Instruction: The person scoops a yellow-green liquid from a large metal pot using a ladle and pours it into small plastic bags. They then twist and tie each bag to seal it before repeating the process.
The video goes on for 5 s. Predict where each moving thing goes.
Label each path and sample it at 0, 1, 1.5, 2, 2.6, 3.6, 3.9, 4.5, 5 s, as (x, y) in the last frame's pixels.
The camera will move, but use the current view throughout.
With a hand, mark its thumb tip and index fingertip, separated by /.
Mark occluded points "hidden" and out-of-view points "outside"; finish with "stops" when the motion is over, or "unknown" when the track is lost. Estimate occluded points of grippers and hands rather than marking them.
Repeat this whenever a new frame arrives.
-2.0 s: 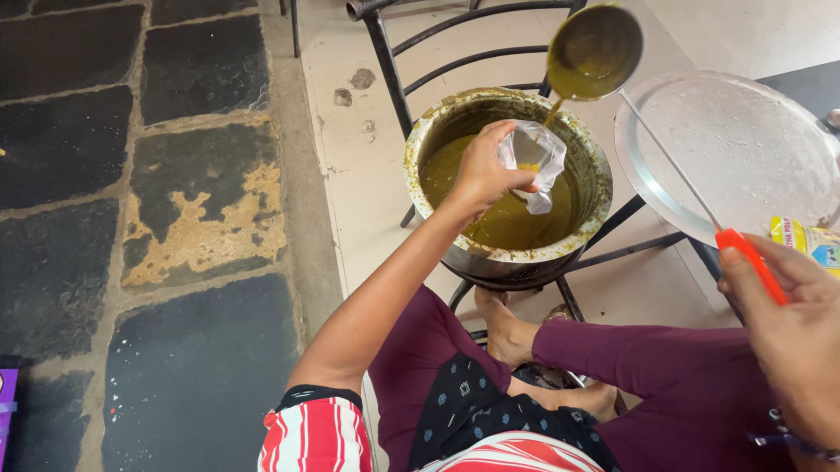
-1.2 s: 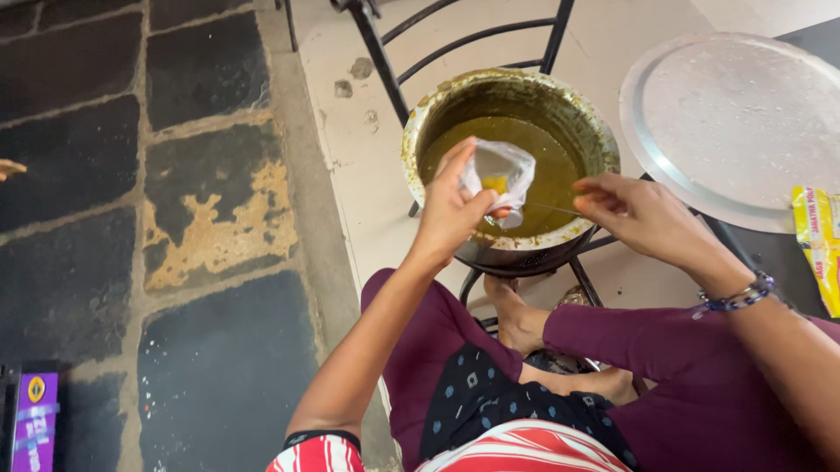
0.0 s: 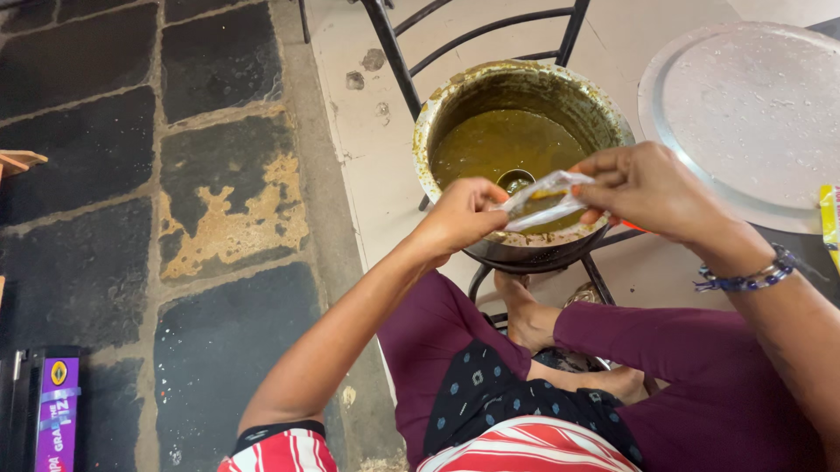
small clear plastic bag: (542, 201) (575, 190) (558, 181) (570, 175) (569, 161) (546, 217) (542, 314) (560, 89) (530, 197)
left hand: (505, 220)/(509, 209) (555, 200)/(549, 203) (508, 151)/(509, 142) (527, 186)/(544, 156) (467, 165)/(477, 129) (515, 202)/(527, 179) (509, 266)/(499, 270) (535, 144)/(535, 167) (529, 160)/(533, 181)
right hand: (581, 193)/(580, 180) (600, 152)/(609, 146) (622, 144)/(622, 123) (641, 143)/(629, 108) (610, 182)/(602, 169) (599, 201)/(582, 180) (577, 291)/(575, 280) (603, 139)/(579, 152) (534, 183)/(544, 203)

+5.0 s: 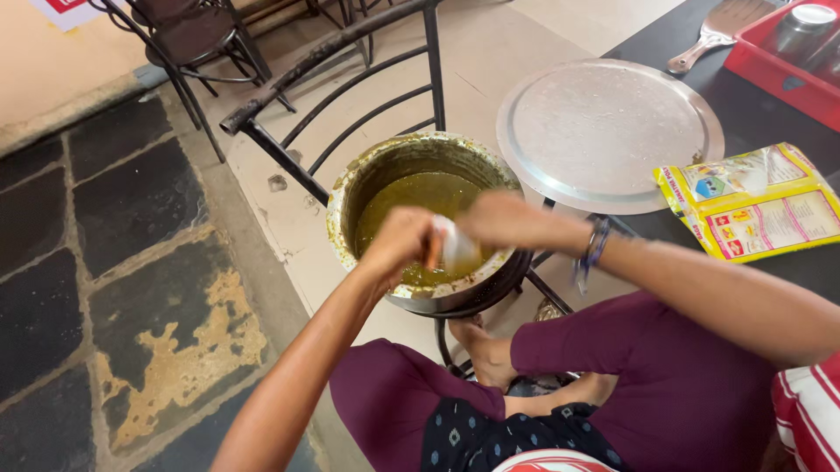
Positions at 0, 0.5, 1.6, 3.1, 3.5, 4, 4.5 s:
small clear plastic bag: (450, 244) (443, 271) (464, 249) (487, 234) (476, 210) (467, 276) (481, 277)
left hand: (438, 212)/(448, 228) (429, 235)/(438, 252) (467, 242)/(458, 231) (485, 260)/(485, 259) (458, 220)/(467, 227) (467, 275)/(460, 283) (465, 266)/(463, 257)
right hand: (448, 231)/(465, 245) (479, 270)/(477, 261) (470, 224)/(471, 216) (488, 206)/(480, 203) (488, 215)/(491, 205) (481, 243)/(475, 241) (480, 241)/(479, 239)

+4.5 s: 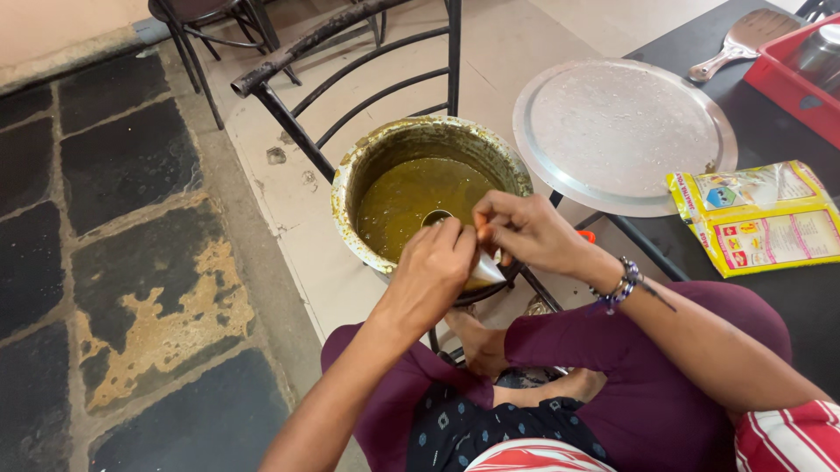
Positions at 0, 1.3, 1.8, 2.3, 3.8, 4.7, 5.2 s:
small clear plastic bag: (482, 267) (463, 250) hidden hidden hidden hidden hidden
small clear plastic bag: hidden hidden hidden hidden (512, 212) (502, 276) (476, 230)
left hand: (467, 255)/(467, 246) (447, 240)/(452, 233) (381, 294)/(388, 290) (374, 310)/(383, 311) (466, 234)/(473, 223) (509, 261)/(507, 264) (443, 252)/(432, 241)

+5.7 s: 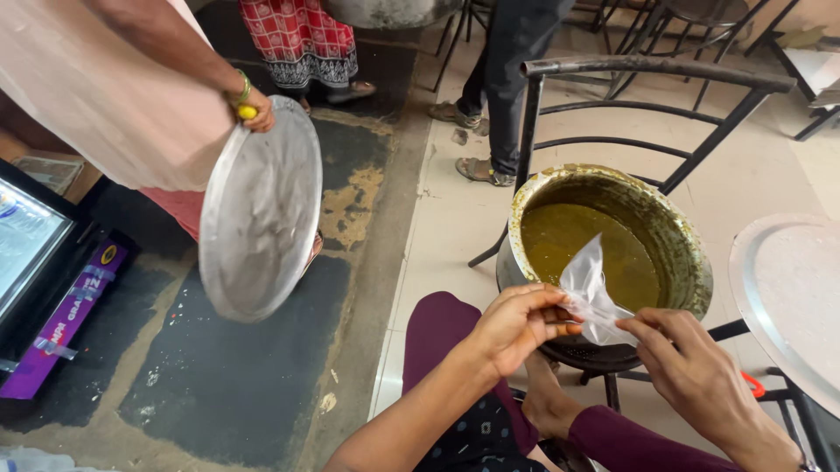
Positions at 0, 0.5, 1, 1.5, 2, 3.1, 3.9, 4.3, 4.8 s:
metal ladle with orange handle: (749, 383) (749, 383) (749, 383) (749, 383) (628, 334) (669, 307) (772, 278) (804, 272) (788, 260)
small clear plastic bag: (591, 296) (581, 303) (598, 317) (487, 298) (436, 298) (522, 247) (615, 240) (636, 245) (639, 234)
left hand: (555, 291)/(565, 299) (542, 275)/(542, 305) (562, 343)/(596, 319) (465, 313)/(481, 271) (416, 311)/(428, 271) (510, 257)/(520, 218) (615, 250)/(611, 207) (633, 256)/(636, 216) (637, 251)/(627, 194)
right hand: (638, 348)/(625, 319) (633, 346)/(628, 316) (604, 365)/(599, 356) (615, 320)/(616, 316) (639, 364)/(676, 376) (722, 357)/(712, 366) (826, 383)/outside outside outside/(824, 368)

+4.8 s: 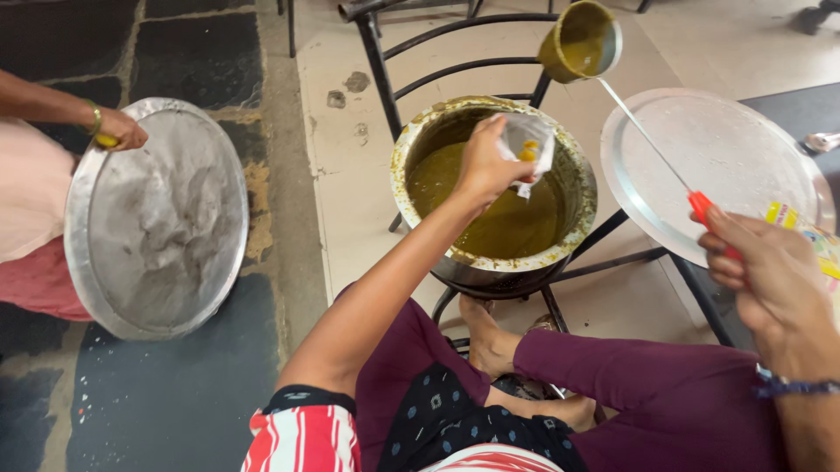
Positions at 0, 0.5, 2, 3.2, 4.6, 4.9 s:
metal ladle with orange handle: (650, 139) (549, 228) (590, 239) stops
small clear plastic bag: (528, 151) (484, 241) (500, 262) (485, 211) (487, 214) (478, 203)
left hand: (530, 169)/(506, 115) (487, 266)/(469, 196) (472, 250)/(468, 244) (460, 186)/(470, 177) (480, 197)/(491, 194) (452, 187)/(465, 185)
right hand: (711, 212)/(698, 221) (558, 246)/(576, 232) (539, 248)/(536, 238) outside (523, 277)/(504, 250) (502, 234)/(492, 227)

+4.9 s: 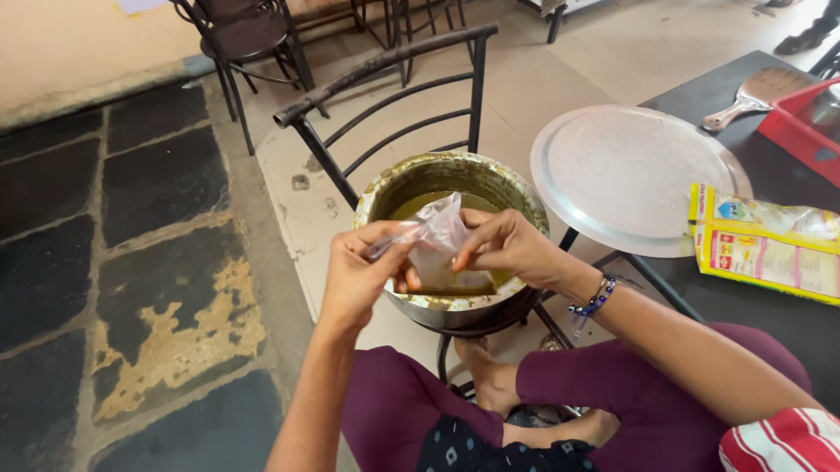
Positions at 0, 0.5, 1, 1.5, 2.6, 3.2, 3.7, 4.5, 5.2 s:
small clear plastic bag: (440, 249) (456, 236) (464, 252) (459, 367) (451, 331) (468, 371) (490, 329) (511, 320) (521, 301)
left hand: (412, 241)/(424, 236) (400, 296)/(407, 284) (410, 274)/(440, 248) (424, 372)/(446, 358) (430, 323)/(420, 345) (443, 353)/(437, 371) (485, 334)/(491, 338) (497, 320)/(497, 308) (515, 308)/(510, 303)
right hand: (471, 272)/(459, 268) (507, 252)/(489, 243) (528, 258)/(479, 235) (491, 366)/(477, 344) (470, 334)/(477, 328) (507, 369)/(503, 350) (502, 360)/(497, 356) (526, 302)/(522, 288) (529, 314)/(517, 287)

